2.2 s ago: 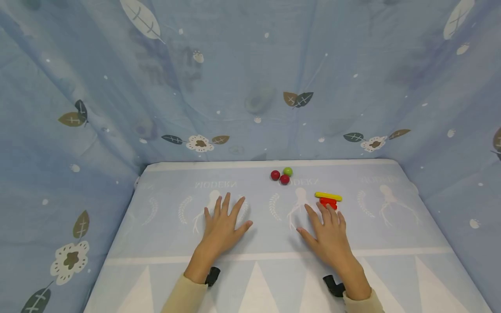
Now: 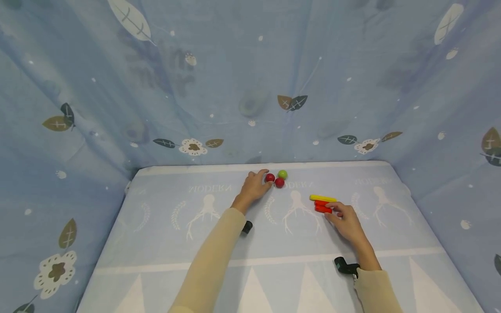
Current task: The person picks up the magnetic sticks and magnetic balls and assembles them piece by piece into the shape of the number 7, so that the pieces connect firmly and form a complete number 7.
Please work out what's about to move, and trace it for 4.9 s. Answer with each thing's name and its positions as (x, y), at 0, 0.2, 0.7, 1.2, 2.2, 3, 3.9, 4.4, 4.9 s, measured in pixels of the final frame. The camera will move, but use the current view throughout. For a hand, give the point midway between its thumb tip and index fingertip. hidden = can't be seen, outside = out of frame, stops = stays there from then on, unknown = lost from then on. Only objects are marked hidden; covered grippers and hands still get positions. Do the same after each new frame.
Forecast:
red magnetic ball: (270, 178) (270, 178) (270, 178) (264, 180) (242, 211) (240, 227) stops
short red magnetic stick: (323, 210) (324, 210) (323, 211) (324, 209) (292, 209) (276, 220) (266, 224) (260, 226) (256, 227)
left hand: (268, 176) (268, 177) (268, 178) (262, 179) (241, 212) (239, 228) stops
right hand: (325, 211) (325, 212) (324, 214) (323, 212) (292, 212) (276, 222) (266, 226) (260, 229) (256, 230)

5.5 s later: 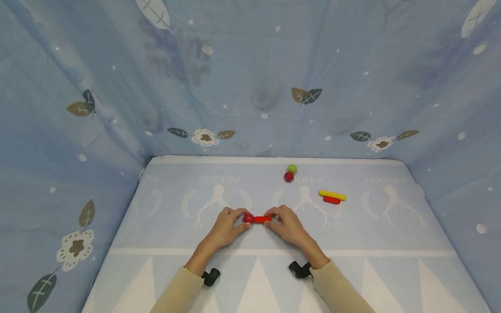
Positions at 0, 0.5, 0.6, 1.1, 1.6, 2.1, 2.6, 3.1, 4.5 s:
red magnetic ball: (289, 177) (289, 177) (289, 177) (289, 177) (289, 177) (289, 177) (289, 177) (288, 177) (289, 198)
right hand: (262, 221) (263, 222) (263, 221) (272, 212) (287, 188) (292, 175) (289, 177) (289, 177) (289, 199)

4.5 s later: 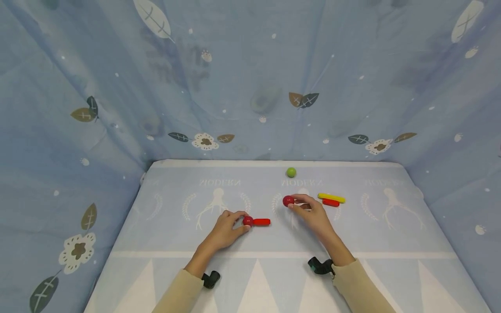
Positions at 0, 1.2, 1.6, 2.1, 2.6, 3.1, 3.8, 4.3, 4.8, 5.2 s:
red magnetic ball: (288, 201) (281, 222) (279, 222) stops
right hand: (288, 201) (279, 223) (277, 223) (274, 223) (274, 223) (275, 223) (300, 213) (325, 205) (330, 204) (332, 204)

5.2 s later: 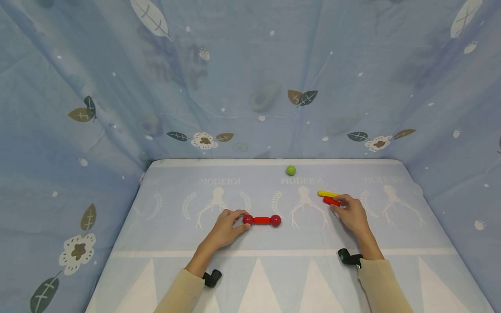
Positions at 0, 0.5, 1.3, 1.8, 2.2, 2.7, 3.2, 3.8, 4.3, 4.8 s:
short red magnetic stick: (332, 202) (331, 203) (330, 204) (317, 206) (297, 214) (273, 233) (255, 258) (251, 265) stops
right hand: (332, 202) (332, 205) (331, 206) (316, 209) (297, 217) (272, 235) (254, 259) (249, 266) (249, 266) (256, 260)

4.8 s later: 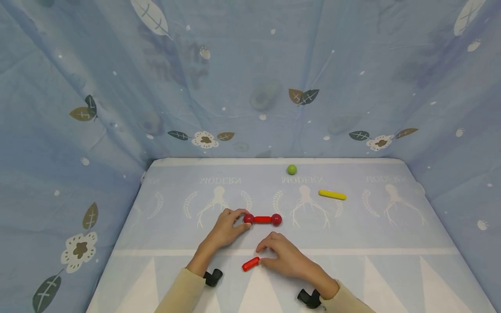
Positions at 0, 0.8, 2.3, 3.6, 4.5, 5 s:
long yellow magnetic stick: (333, 195) (333, 195) (329, 194) (332, 193) (325, 196) (314, 207)
right hand: (256, 259) (292, 231) (328, 189) (328, 193) (321, 192) (310, 202)

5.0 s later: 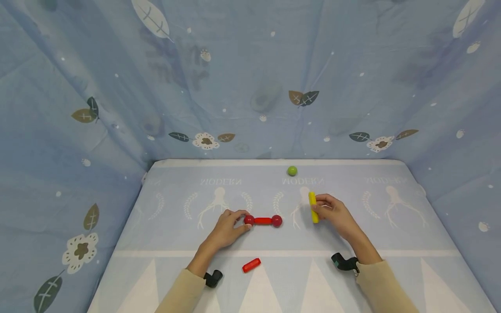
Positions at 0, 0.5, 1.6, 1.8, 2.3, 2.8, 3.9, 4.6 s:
long yellow magnetic stick: (314, 208) (300, 217) (276, 242) (275, 242) (272, 241) stops
left hand: (248, 222) (248, 222) (248, 222) (248, 222) (248, 222) (248, 222) (252, 245) (255, 263)
right hand: (311, 203) (298, 214) (275, 239) (273, 241) (271, 239) stops

